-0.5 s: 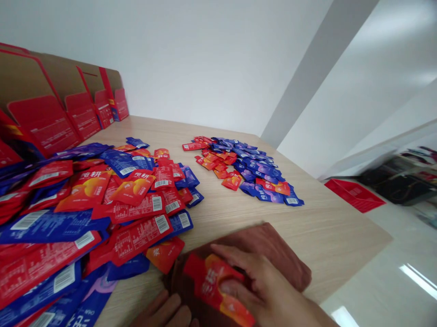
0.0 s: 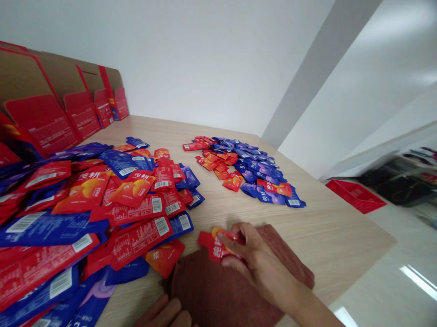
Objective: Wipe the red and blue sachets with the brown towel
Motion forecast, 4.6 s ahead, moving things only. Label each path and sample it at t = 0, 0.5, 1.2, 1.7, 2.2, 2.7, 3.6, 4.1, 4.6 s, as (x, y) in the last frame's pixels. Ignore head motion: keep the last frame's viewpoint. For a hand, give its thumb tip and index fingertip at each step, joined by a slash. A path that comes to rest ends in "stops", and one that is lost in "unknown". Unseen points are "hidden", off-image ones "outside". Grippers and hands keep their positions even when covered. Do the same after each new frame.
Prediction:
brown towel: (236, 282) (236, 282) (236, 282) (236, 282) (250, 265) (225, 247) (224, 249) (224, 256) (230, 258)
red sachet: (222, 246) (218, 223) (68, 139) hidden hidden hidden hidden hidden hidden
red sachet: (234, 183) (234, 183) (234, 183) (234, 183) (234, 183) (234, 183) (234, 167) (232, 222) (235, 229)
right hand: (224, 260)/(215, 240) (219, 209)/(221, 222) (235, 174)/(236, 181) (248, 177)/(247, 184) (250, 231)/(243, 227) (238, 220)/(246, 218) (236, 206)/(245, 208) stops

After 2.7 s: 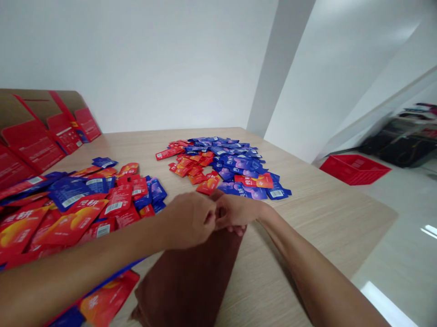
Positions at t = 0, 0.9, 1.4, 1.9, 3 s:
brown towel: (195, 268) (195, 270) (196, 279) (203, 280) (203, 285)
red sachet: (208, 184) (202, 170) (203, 234) (210, 242) (214, 245)
left hand: (209, 218)/(205, 223) (194, 170)/(202, 166) (196, 249)/(198, 240) (207, 271)/(209, 274) (215, 273)/(209, 256)
right hand: (210, 231)/(219, 226) (207, 214)/(218, 214) (206, 213)/(217, 213) (206, 213)/(217, 213) (209, 210)/(217, 212)

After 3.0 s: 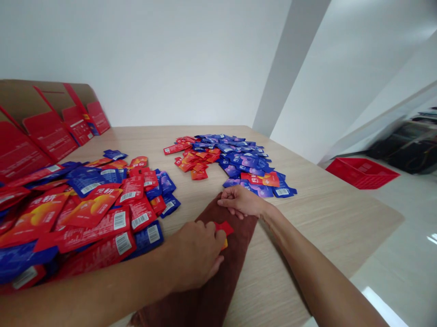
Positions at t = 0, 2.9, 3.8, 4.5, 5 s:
brown towel: (208, 271) (201, 260) (200, 254) (201, 253) (199, 277)
red sachet: hidden hidden (229, 253) (227, 267) (215, 236)

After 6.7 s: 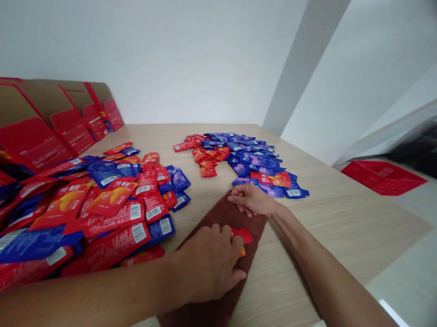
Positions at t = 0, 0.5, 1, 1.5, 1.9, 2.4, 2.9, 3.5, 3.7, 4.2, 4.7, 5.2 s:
brown towel: (215, 259) (220, 240) (214, 260) (212, 258) (209, 254) (209, 255) (222, 256) (211, 248) (213, 254) (212, 245) (212, 269) (212, 243)
red sachet: (238, 241) (241, 255) (119, 156) hidden hidden hidden hidden hidden hidden hidden hidden hidden
red sachet: hidden hidden hidden hidden hidden (198, 159) (221, 225) (231, 239) (228, 234) (233, 253) (225, 232) (234, 252)
left hand: (245, 272)/(233, 248) (234, 279)/(232, 275) (111, 166)/(116, 173) (134, 153)/(124, 151) (215, 174)/(217, 161) (206, 171)/(209, 163) (220, 257)/(232, 234) (241, 272)/(234, 255) (225, 255)/(227, 247) (232, 294)/(239, 282) (218, 242)/(218, 230) (234, 277)/(234, 270)

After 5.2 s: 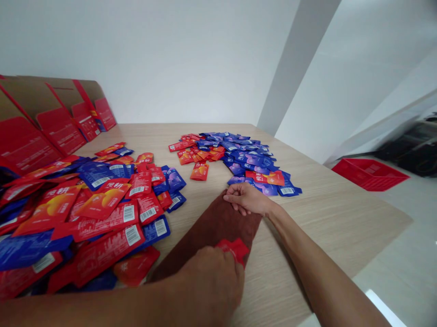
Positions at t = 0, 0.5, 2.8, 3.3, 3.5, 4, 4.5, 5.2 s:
brown towel: (208, 243) (208, 246) (208, 251) (209, 249) (208, 252) (206, 255) (214, 263) (211, 261)
red sachet: (231, 252) (241, 265) hidden hidden hidden hidden hidden hidden
red sachet: (199, 171) (199, 171) (199, 171) (204, 167) (206, 166) (214, 173) (228, 215) (234, 235)
left hand: (231, 276)/(230, 269) (239, 299)/(238, 292) unknown

